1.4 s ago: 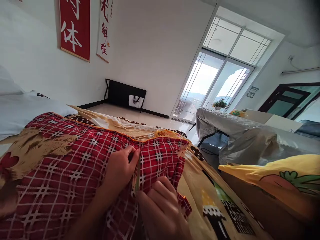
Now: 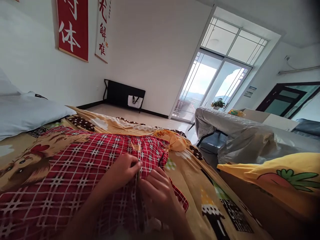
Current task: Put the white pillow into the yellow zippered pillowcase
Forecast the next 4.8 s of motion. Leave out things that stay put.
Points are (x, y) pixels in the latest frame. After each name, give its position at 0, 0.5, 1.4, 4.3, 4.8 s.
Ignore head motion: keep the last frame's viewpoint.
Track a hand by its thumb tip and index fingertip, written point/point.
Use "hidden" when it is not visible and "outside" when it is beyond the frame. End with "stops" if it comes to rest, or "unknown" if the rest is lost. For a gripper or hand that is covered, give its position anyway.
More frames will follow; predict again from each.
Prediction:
red plaid pillow with dog print: (87, 179) (91, 174) (97, 174) (90, 180) (101, 180)
left hand: (142, 163)/(131, 171) (147, 171)/(133, 176) (140, 150)/(135, 161) (141, 159)/(133, 166) (67, 150)/(60, 155)
right hand: (144, 183)/(143, 196) (147, 178)/(147, 189) (142, 188)/(146, 195) unknown

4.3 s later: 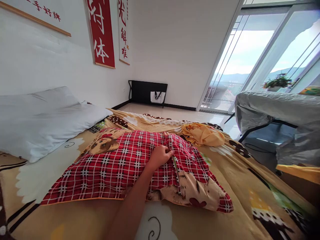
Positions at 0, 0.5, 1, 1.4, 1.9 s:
red plaid pillow with dog print: (134, 165) (143, 167) (140, 155) (141, 137) (174, 117)
left hand: (174, 152)/(167, 158) (118, 142)/(113, 145) (89, 120)/(90, 130) (98, 39)/(90, 60) unknown

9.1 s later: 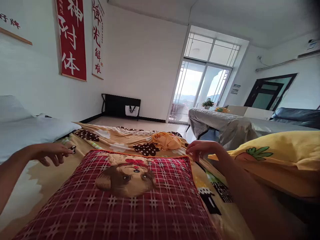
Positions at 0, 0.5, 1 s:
red plaid pillow with dog print: (127, 200) (129, 191) (130, 182)

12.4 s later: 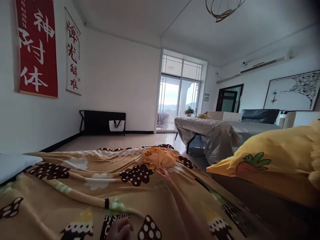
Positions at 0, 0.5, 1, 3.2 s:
yellow zippered pillowcase: (159, 159) (157, 157) (154, 155) (119, 210)

